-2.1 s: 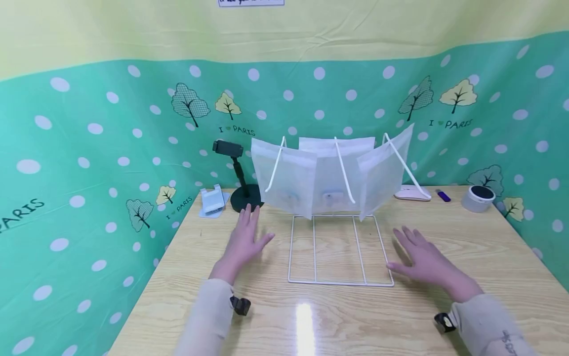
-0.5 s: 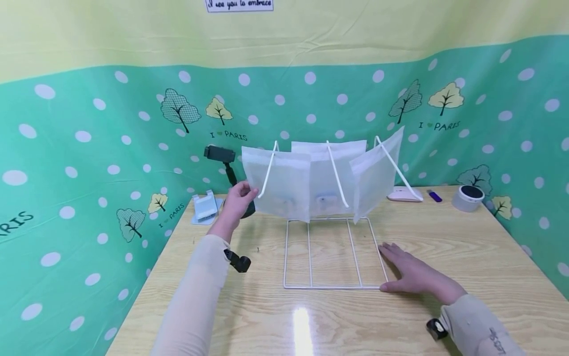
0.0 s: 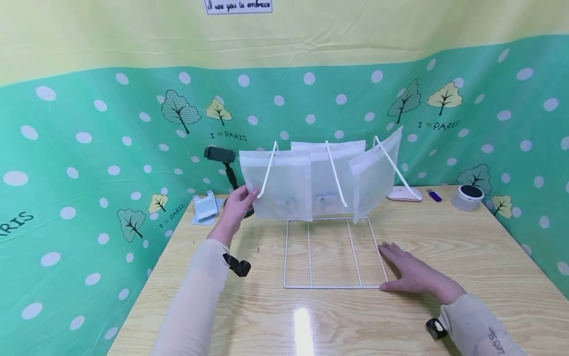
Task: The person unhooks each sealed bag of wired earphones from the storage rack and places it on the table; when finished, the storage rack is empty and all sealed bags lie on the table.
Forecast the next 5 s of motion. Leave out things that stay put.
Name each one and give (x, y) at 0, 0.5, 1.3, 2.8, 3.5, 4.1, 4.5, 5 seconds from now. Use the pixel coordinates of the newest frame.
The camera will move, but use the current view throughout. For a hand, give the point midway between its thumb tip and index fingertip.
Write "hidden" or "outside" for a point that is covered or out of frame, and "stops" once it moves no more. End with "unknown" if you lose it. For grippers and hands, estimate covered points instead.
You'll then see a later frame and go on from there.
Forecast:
white sealed earphone bag: (278, 185) (276, 186) (275, 192) (270, 218) (264, 231) (258, 233) (204, 215) (204, 224)
left hand: (254, 188) (251, 190) (247, 196) (239, 222) (231, 234) (222, 233) (179, 229) (177, 234)

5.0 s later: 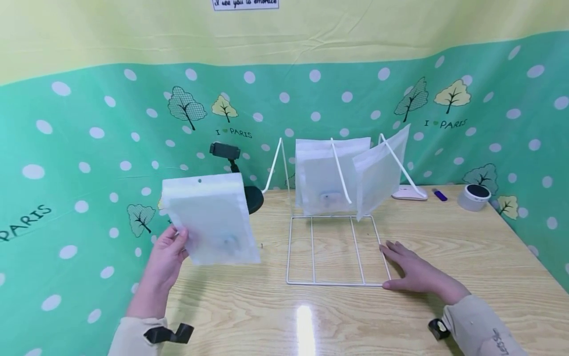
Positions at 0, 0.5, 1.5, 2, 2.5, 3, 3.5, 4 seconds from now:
white sealed earphone bag: (211, 220) (240, 235) (257, 252) (259, 253) (254, 252) stops
left hand: (182, 230) (211, 236) (229, 247) (230, 252) (232, 240) (278, 215) (300, 197) (303, 191)

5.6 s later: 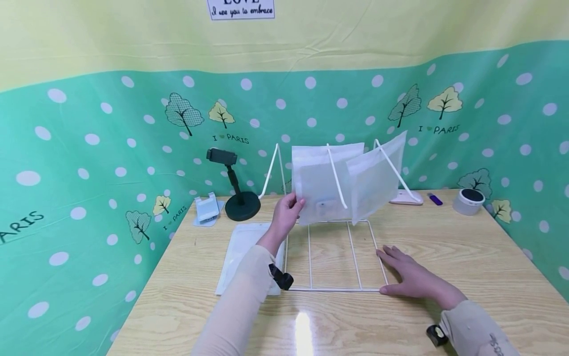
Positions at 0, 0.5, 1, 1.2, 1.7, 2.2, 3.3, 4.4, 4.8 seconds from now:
white sealed earphone bag: (324, 189) (324, 190) (325, 192) (327, 195) (329, 200) (331, 205) (336, 219) (339, 238) (340, 243)
left hand: (302, 199) (301, 198) (301, 200) (301, 203) (301, 209) (301, 216) (303, 232) (301, 252) (299, 257)

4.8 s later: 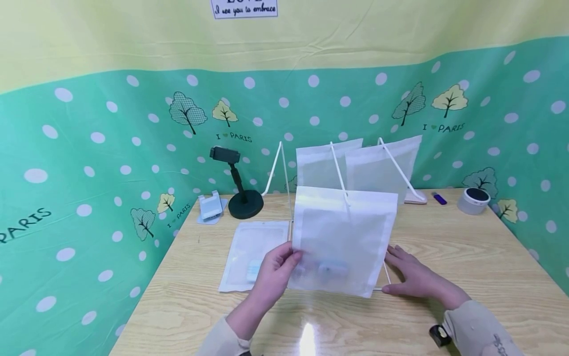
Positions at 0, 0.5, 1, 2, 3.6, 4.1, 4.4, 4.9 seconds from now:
white sealed earphone bag: (342, 241) (346, 246) (343, 245) (187, 203) (197, 262) stops
left hand: (301, 255) (301, 259) (288, 255) (155, 224) (164, 263) (209, 241) (256, 245) (292, 266)

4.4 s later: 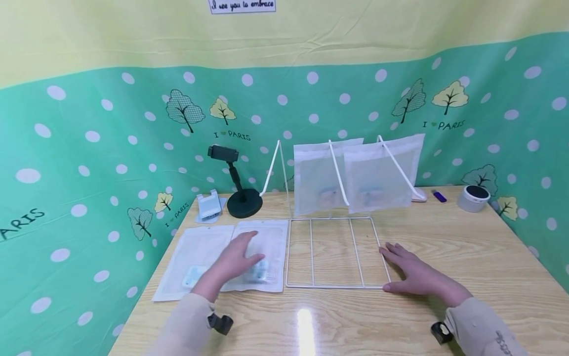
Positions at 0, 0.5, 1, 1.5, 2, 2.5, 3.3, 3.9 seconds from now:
white sealed earphone bag: (382, 176) (382, 176) (382, 176) (382, 176) (380, 175) (380, 178) (397, 194) (415, 220)
left hand: (255, 245) (292, 265) (292, 270) unknown
right hand: (379, 269) (386, 255) (412, 204) (410, 176) (402, 169) (404, 181) (425, 192) (446, 216)

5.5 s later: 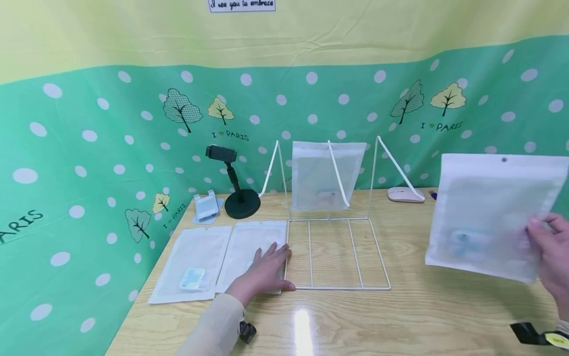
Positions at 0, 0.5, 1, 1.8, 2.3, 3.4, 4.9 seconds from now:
white sealed earphone bag: (493, 217) (447, 242) (425, 252) (421, 256) stops
white sealed earphone bag: (326, 176) (326, 176) (326, 176) (326, 176) (326, 176) (338, 187) (356, 231)
right hand: (532, 224) (475, 238) (449, 241) (385, 209) (355, 180) (361, 188) (390, 225)

